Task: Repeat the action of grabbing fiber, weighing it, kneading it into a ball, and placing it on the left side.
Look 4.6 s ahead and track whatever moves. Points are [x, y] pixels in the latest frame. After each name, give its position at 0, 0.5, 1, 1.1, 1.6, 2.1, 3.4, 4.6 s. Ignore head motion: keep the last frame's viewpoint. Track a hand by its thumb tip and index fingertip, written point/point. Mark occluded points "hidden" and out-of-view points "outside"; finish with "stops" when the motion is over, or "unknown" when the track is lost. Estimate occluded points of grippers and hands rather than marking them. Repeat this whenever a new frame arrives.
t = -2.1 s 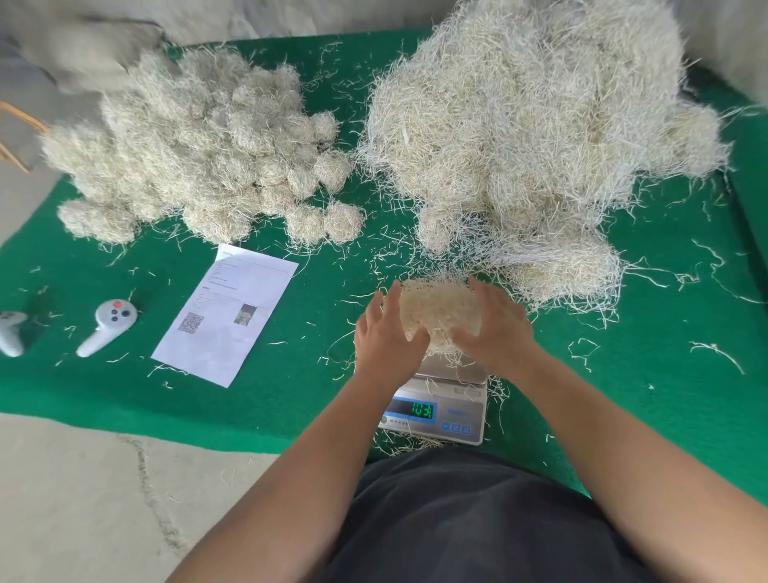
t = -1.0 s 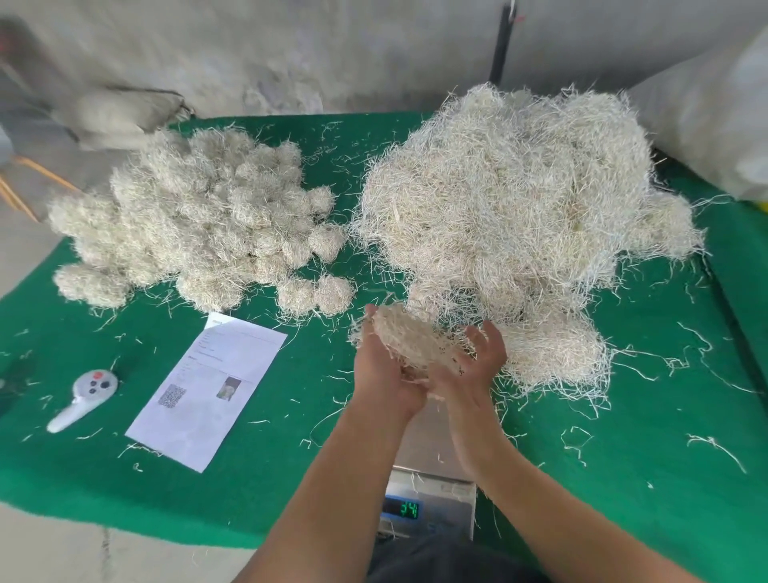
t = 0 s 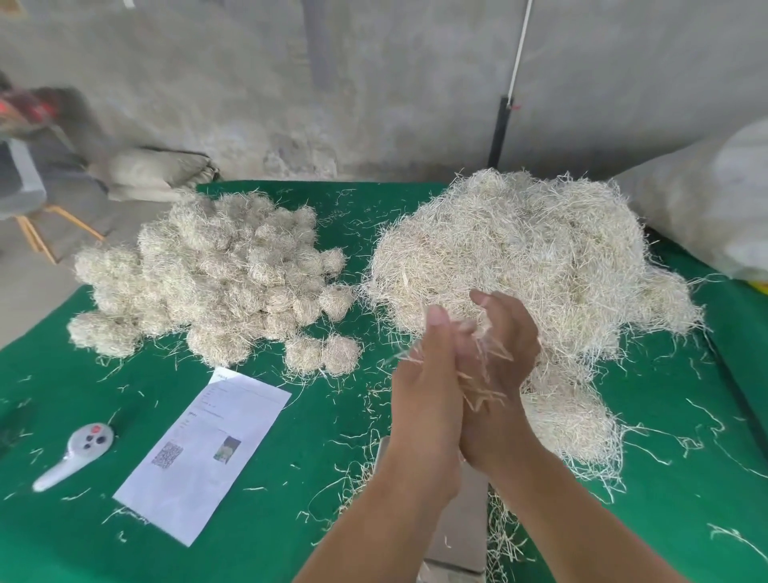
small ball of pale fiber: [468, 355] [442, 343] [462, 340] [459, 338] [446, 330] [402, 381] [256, 379] [256, 379]
loose clump of pale fiber: [569, 426] [569, 426] [569, 426] [569, 426] [569, 426] [569, 426] [544, 420] [484, 363]
left hand: [443, 310]/[498, 349] [456, 304]/[421, 250] [462, 294]/[490, 318] [434, 285]/[459, 307] [457, 328]/[431, 288] [414, 355]/[422, 361] [474, 443]/[472, 414] [474, 331]/[500, 346]
right hand: [440, 360]/[439, 345] [453, 303]/[432, 291] [462, 318]/[451, 285] [442, 311]/[463, 257] [466, 312]/[447, 353] [445, 354]/[436, 336] [546, 427]/[548, 425] [487, 393]/[479, 365]

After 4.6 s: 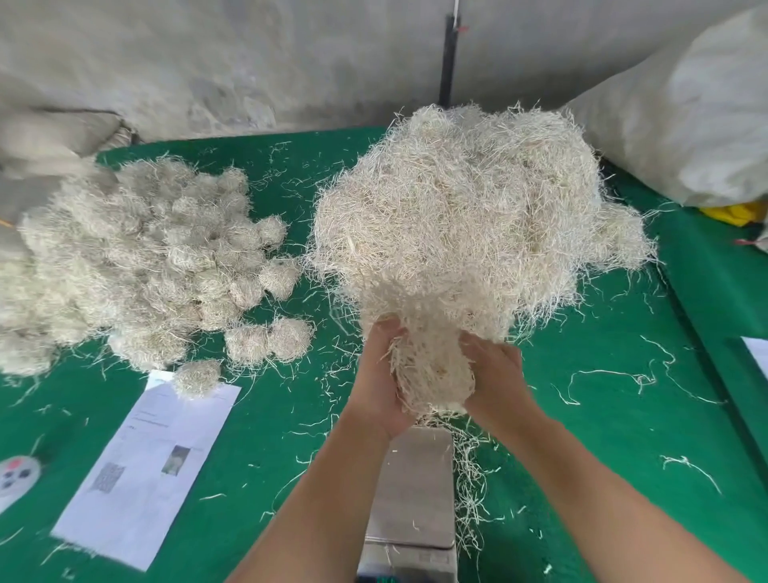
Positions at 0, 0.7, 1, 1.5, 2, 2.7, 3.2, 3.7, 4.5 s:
small bunch of pale fiber: hidden hidden hidden [325, 306] [391, 408] [387, 493] [387, 492] [387, 492] [374, 453]
loose clump of pale fiber: [434, 343] [442, 342] [442, 331] [503, 348] [527, 379] stops
left hand: [416, 316]/[449, 323] [411, 363]/[405, 350] [385, 378]/[384, 366] [336, 345]/[317, 306] [412, 422]/[420, 414] [369, 461]/[317, 434] [356, 507]/[353, 446] [323, 512]/[331, 469] [372, 438]/[372, 429]
right hand: [443, 369]/[433, 339] [505, 337]/[491, 321] [516, 334]/[495, 321] [496, 392]/[502, 323] [403, 459]/[396, 381] [414, 500]/[409, 447] [388, 536]/[398, 460] [397, 525]/[408, 462] [378, 479]/[374, 430]

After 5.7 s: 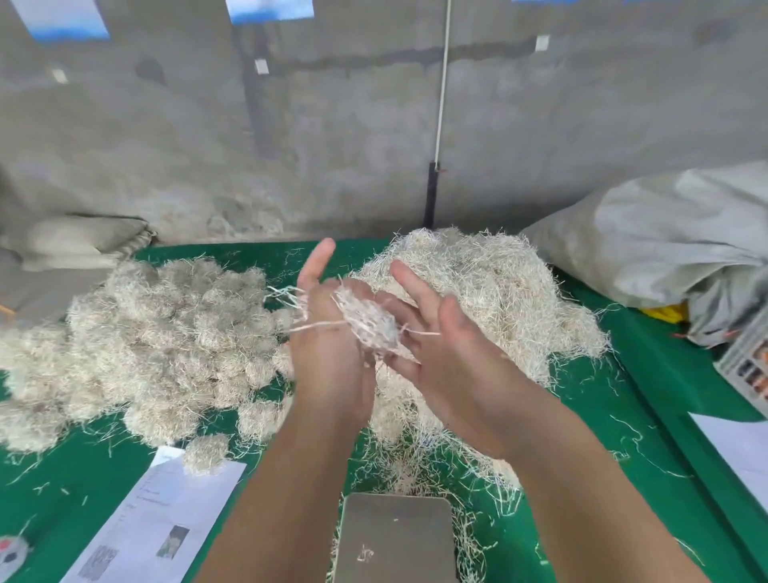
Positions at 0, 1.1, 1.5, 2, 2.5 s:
small bunch of pale fiber: [366, 320] [393, 327] [415, 355] [373, 359] hidden
left hand: [359, 274]/[362, 251] [389, 311]/[382, 264] [413, 322]/[416, 302] [378, 335]/[394, 352] [260, 358]/[253, 299]
right hand: [407, 309]/[376, 264] [388, 322]/[367, 312] [409, 298]/[387, 350] [364, 339]/[359, 324] [377, 393]/[376, 380]

